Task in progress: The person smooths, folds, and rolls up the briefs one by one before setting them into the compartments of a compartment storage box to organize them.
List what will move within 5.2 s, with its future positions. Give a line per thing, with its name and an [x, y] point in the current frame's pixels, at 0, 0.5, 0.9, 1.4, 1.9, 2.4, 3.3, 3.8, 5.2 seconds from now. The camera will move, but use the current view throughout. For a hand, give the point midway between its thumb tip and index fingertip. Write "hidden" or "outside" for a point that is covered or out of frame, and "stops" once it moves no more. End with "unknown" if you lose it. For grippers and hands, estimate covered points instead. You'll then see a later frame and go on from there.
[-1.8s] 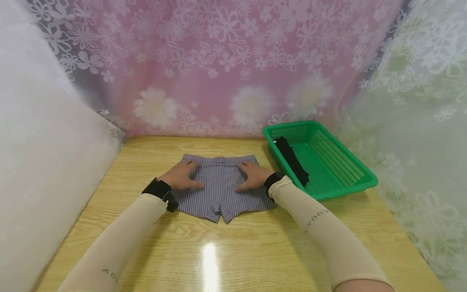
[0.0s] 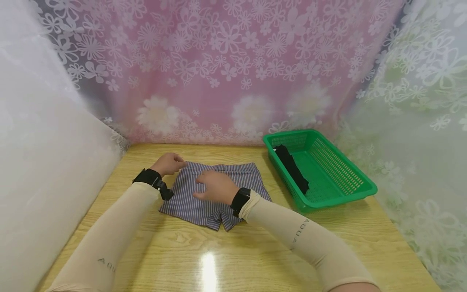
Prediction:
blue striped boxer briefs: [217, 193] [220, 190] [222, 191] [221, 192] [222, 193] [224, 191] [233, 199] [240, 197] [243, 196]
left hand: [188, 164] [188, 165] [191, 166] [190, 170] [191, 171] [191, 165] [214, 141] [230, 138] [225, 163]
right hand: [199, 190] [182, 221] [178, 217] [176, 213] [174, 218] [180, 207] [224, 182] [249, 182] [247, 163]

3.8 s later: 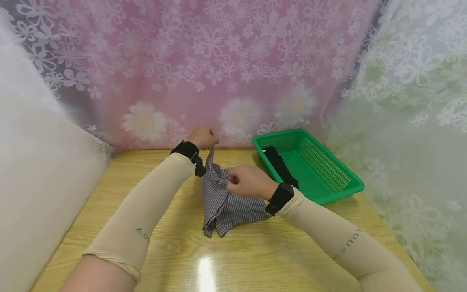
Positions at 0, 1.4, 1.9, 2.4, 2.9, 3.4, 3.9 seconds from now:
blue striped boxer briefs: [228, 200] [233, 198] [232, 200] [230, 198] [222, 196] [216, 197] [220, 194]
left hand: [217, 141] [214, 167] [215, 173] [210, 173] [206, 170] [204, 168] [205, 161]
right hand: [237, 185] [236, 166] [240, 171] [244, 165] [240, 182] [237, 179] [237, 171]

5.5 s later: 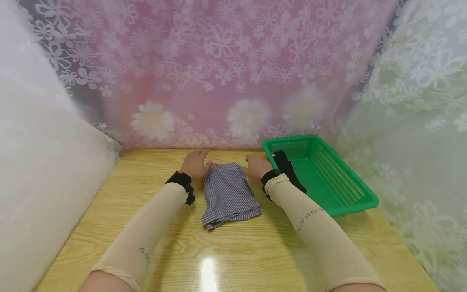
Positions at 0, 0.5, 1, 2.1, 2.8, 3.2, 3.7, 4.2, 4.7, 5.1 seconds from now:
left hand: [213, 156] [198, 157] [221, 198] [213, 214] [214, 198] [208, 195] [217, 214] [212, 211] [220, 209] [213, 211]
right hand: [248, 167] [247, 162] [241, 186] [246, 211] [248, 199] [247, 193] [232, 213] [242, 211] [233, 208] [240, 208]

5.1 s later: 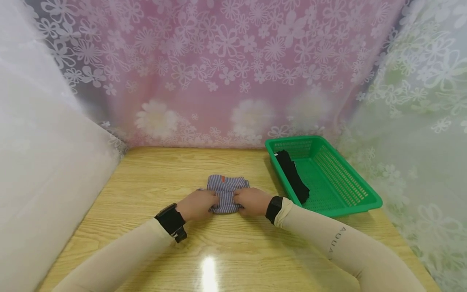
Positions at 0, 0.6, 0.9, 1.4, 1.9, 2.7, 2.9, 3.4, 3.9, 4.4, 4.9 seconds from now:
blue striped boxer briefs: [226, 195] [224, 208] [223, 204] [222, 203] [222, 203] [220, 203] [220, 203] [220, 203] [217, 204] [216, 203] [220, 203]
left hand: [216, 210] [217, 203] [214, 194] [221, 195] [218, 202] [199, 155] [195, 155] [190, 178] [188, 181] [215, 173] [220, 204]
right hand: [243, 208] [243, 203] [242, 194] [230, 196] [245, 201] [242, 154] [246, 156] [227, 179] [220, 205] [221, 204] [228, 207]

